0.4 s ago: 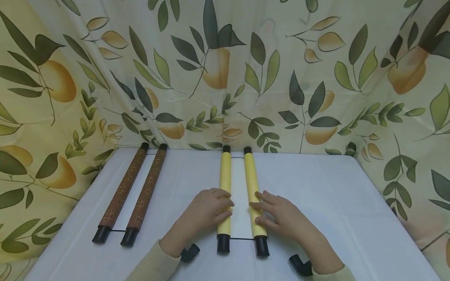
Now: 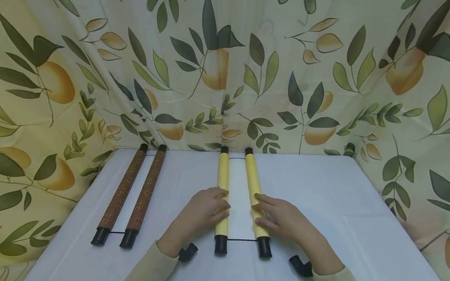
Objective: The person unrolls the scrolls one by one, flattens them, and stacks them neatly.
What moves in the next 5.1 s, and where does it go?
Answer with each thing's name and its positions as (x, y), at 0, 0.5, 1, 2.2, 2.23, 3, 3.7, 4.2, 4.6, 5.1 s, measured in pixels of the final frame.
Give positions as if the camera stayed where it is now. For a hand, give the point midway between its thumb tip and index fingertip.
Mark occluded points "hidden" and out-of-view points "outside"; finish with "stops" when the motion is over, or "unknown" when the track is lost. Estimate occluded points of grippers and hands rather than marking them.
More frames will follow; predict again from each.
left hand: (236, 211) (237, 211) (232, 212) (227, 208) (227, 208) (225, 205) (223, 206) (221, 205) (219, 203) (216, 203)
right hand: (262, 214) (263, 214) (265, 214) (269, 212) (269, 212) (271, 211) (274, 211) (275, 211) stops

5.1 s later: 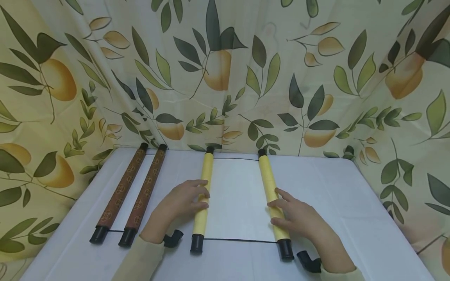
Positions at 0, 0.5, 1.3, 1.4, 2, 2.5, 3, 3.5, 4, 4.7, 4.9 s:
left hand: (216, 203) (214, 202) (211, 206) (210, 208) (208, 209) (209, 205) (205, 207) (204, 207) (203, 205) stops
right hand: (277, 213) (280, 213) (284, 216) (284, 216) (286, 217) (287, 215) (291, 214) (291, 216) (293, 216) stops

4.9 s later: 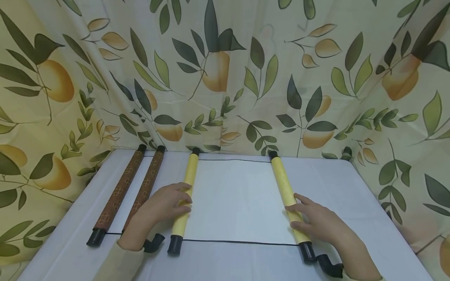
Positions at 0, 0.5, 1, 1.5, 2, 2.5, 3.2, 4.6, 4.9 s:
left hand: (198, 206) (195, 206) (194, 206) (194, 207) (193, 207) (190, 207) (189, 207) (184, 208) (182, 210)
right hand: (295, 218) (299, 217) (300, 217) (300, 218) (301, 217) (304, 216) (306, 219) (311, 220) (310, 221)

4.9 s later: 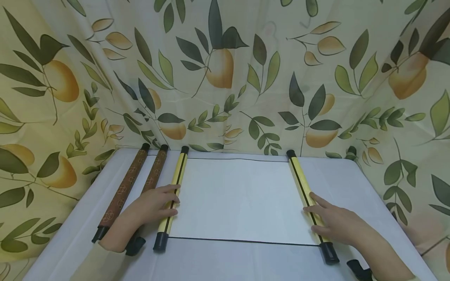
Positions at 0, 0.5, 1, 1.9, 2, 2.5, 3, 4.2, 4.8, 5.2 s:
left hand: (186, 209) (182, 209) (176, 210) (173, 211) (174, 210) (173, 207) (137, 189) stops
right hand: (314, 220) (316, 220) (321, 221) (328, 220) (328, 219) (312, 214) (237, 195) (157, 184) (145, 187) (139, 195)

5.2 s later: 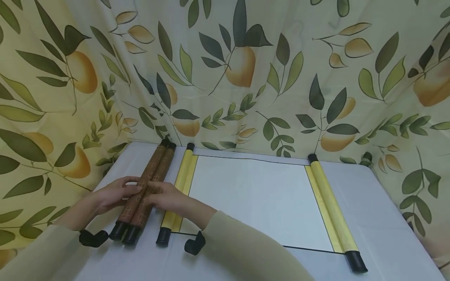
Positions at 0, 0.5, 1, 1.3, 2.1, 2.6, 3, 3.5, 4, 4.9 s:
brown patterned scroll with black end caps: (148, 190) (159, 187) (190, 189) (208, 189) (245, 184) (247, 188) stops
left hand: (150, 183) (157, 181) (193, 181) (213, 181) (249, 172) stops
right hand: (153, 190) (169, 188) (199, 184) (217, 186) (256, 176) (260, 177) stops

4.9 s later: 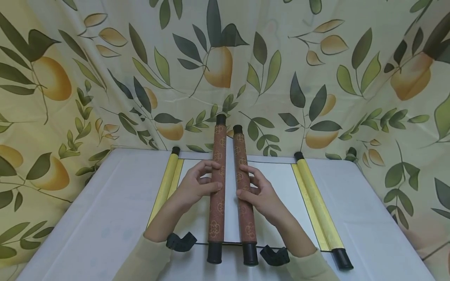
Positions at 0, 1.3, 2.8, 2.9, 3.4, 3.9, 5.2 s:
left hand: (228, 176) (225, 173) (223, 173) (223, 172) (221, 172) stops
right hand: (246, 178) (249, 176) (253, 174) stops

